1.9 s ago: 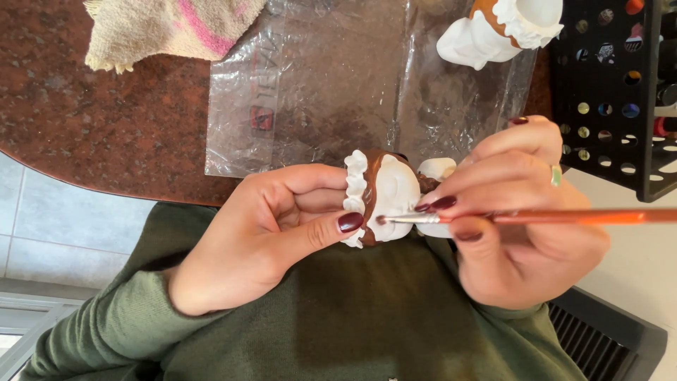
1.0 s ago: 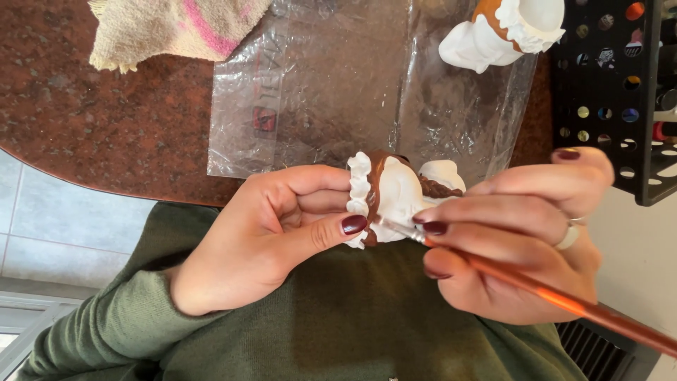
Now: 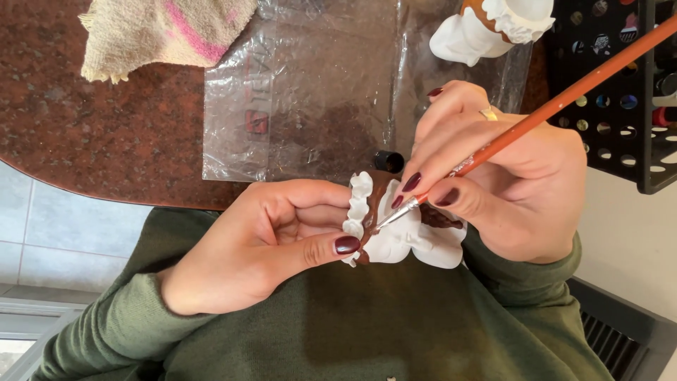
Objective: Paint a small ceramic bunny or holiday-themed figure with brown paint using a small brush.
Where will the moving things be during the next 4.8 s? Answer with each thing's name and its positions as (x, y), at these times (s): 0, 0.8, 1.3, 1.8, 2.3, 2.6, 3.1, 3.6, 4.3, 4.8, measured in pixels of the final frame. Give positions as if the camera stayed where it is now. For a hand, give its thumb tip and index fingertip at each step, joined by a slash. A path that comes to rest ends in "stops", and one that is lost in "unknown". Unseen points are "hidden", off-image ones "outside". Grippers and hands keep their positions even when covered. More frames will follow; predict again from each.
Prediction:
orange-handled paintbrush: (534, 120) (530, 129) (531, 124) (532, 119) (533, 110) (534, 109) (535, 120) (545, 118) (563, 192) (499, 316)
left hand: (344, 245)/(373, 208) (342, 244)/(371, 207) (342, 244)/(369, 207) (343, 255)/(372, 213) (343, 258)/(370, 216) (344, 258)/(372, 219) (344, 259)/(373, 216) (343, 263)/(371, 220) (345, 270)/(377, 221) (350, 270)/(379, 219)
right hand: (437, 205)/(423, 185) (432, 197)/(426, 185) (438, 189)/(428, 181) (451, 197)/(432, 186) (445, 193)/(427, 182) (448, 180)/(430, 169) (460, 179)/(441, 175) (463, 169)/(447, 168) (493, 207)/(508, 180) (432, 285)/(479, 275)

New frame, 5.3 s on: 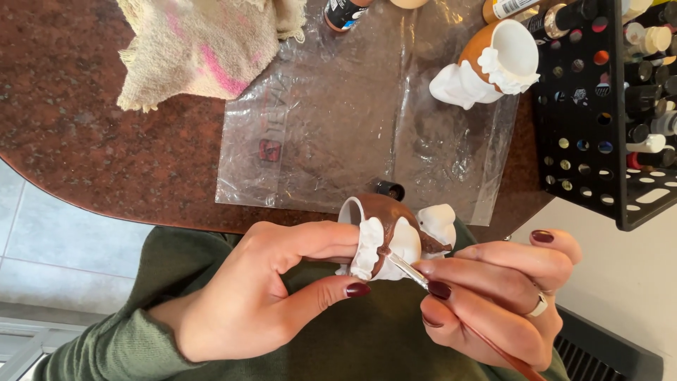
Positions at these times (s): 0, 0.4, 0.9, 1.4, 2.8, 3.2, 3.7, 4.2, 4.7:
white ceramic figurine pot with dark brown hair: (396, 234) (395, 233) (397, 232) (394, 236) (403, 253) (405, 268) (407, 266) (405, 265) (412, 250)
orange-handled paintbrush: (476, 331) (482, 325) (478, 322) (494, 309) (580, 207) (578, 157) (579, 171) (565, 157) (539, 235)
left hand: (354, 288)/(378, 240) (353, 287)/(380, 239) (354, 286)/(378, 237) (353, 287)/(378, 241) (347, 294)/(379, 250) (345, 303)/(379, 258) (345, 301)/(376, 254) (344, 302)/(375, 256) (347, 293)/(378, 246)
right hand: (422, 301)/(458, 295) (427, 293)/(466, 289) (426, 291)/(463, 287) (432, 269)/(470, 267) (530, 226)/(514, 221) (479, 225)/(470, 211) (478, 228)/(466, 213) (467, 211)/(455, 204) (487, 296)/(505, 187)

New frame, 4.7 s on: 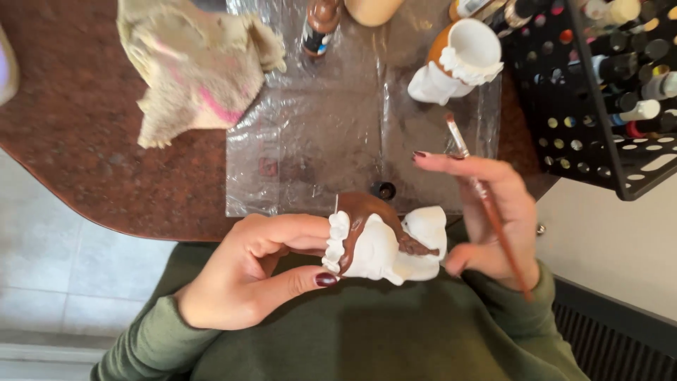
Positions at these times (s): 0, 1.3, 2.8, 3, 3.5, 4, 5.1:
white ceramic figurine pot with dark brown hair: (381, 237) (429, 210) (453, 184) (440, 179) (409, 187) (406, 188) (323, 190)
orange-handled paintbrush: (490, 206) (528, 249) (584, 284) (576, 272) (513, 272) (506, 243) (461, 234)
beige rag with pink stripe: (197, 70) (197, 70) (191, 57) (189, 47) (183, 103) stops
left hand: (327, 282)/(349, 236) (127, 309)/(377, 176) (216, 93)/(228, 61) (222, 94)/(233, 61) (381, 265)/(389, 150) (386, 241)/(385, 189) (324, 223)/(301, 206)
right hand: (453, 270)/(455, 169) (449, 254)/(534, 195) (457, 260)/(544, 274) (456, 249)/(536, 265) (429, 233)/(467, 266) (424, 226)/(499, 232) (413, 216)/(409, 211)

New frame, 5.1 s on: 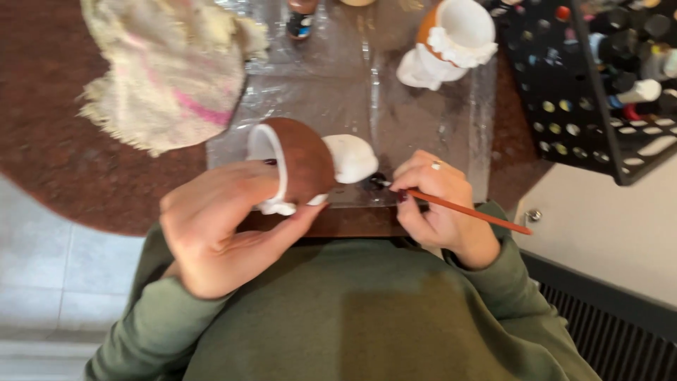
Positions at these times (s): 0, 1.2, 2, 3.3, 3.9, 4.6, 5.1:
white ceramic figurine pot with dark brown hair: (308, 164) (325, 194) (317, 194) (325, 202) (332, 212) stops
orange-handled paintbrush: (455, 207) (456, 311) (517, 269) (516, 276) (495, 286) (491, 287) (495, 296)
left hand: (311, 199)/(284, 181) (315, 244)/(312, 219) (311, 237)/(300, 216) (308, 240)/(303, 225) (305, 254)/(311, 238) (304, 256)/(315, 234) (305, 255)/(315, 234)
right hand: (405, 192)/(401, 187) (406, 263)/(403, 273) (466, 266)/(474, 268) (468, 237)/(469, 246) (432, 245)/(427, 260) (421, 247)/(425, 260) (421, 249)/(419, 263)

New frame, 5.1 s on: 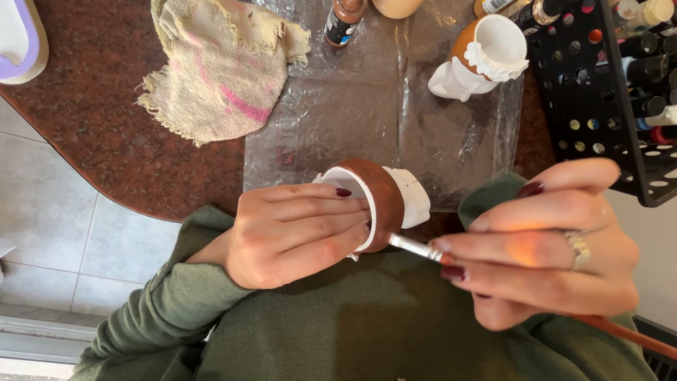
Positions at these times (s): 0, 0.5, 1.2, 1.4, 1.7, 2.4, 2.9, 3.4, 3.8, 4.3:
orange-handled paintbrush: (540, 298) (535, 299) (524, 307) (502, 310) (496, 316) (493, 315) (488, 323) (529, 316) (547, 295) (528, 321)
left hand: (345, 245)/(358, 225) (345, 245)/(358, 227) (343, 243)/(359, 225) (347, 242)/(360, 223) (346, 244)/(360, 225) (347, 245)/(359, 225) (348, 247)/(361, 224) (357, 251)/(356, 229) (355, 254)/(355, 232) (353, 255)/(356, 229)
right hand: (464, 248)/(463, 261) (463, 256)/(458, 266) (474, 267)/(464, 266) (453, 274)/(450, 273) (455, 274)/(451, 276) (451, 294)/(448, 287) (450, 306)/(444, 288) (472, 269)/(462, 270) (485, 251)/(473, 253) (467, 279)/(457, 271)

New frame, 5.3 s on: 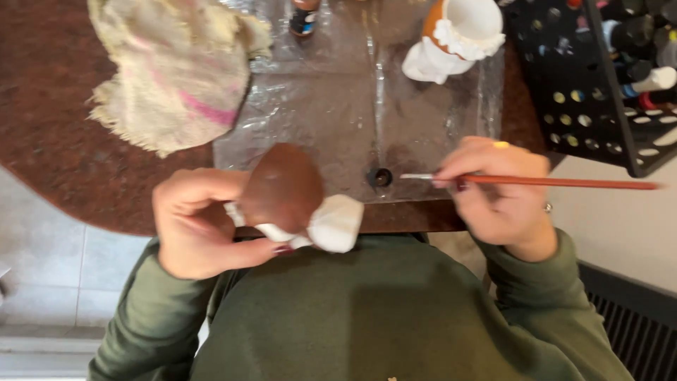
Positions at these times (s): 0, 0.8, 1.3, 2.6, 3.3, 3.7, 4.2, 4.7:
white ceramic figurine pot with dark brown hair: (293, 201) (310, 210) (337, 245) (323, 250) (321, 244) stops
orange-handled paintbrush: (529, 181) (467, 190) (539, 208) (465, 284) (453, 292) (454, 282) (454, 265) (473, 239)
left hand: (276, 243)/(262, 195) (285, 252)/(280, 203) (303, 285)/(311, 237) (304, 291)/(307, 243) (301, 286)/(308, 240) (302, 285)/(306, 241) (296, 285)/(303, 241) (294, 287)/(300, 243)
right hand: (462, 176)/(447, 174) (423, 184)/(414, 182) (501, 227)/(533, 188) (403, 275)/(439, 263) (391, 278)/(429, 268) (390, 268)/(422, 263) (399, 262)/(435, 244) (421, 245)/(460, 222)

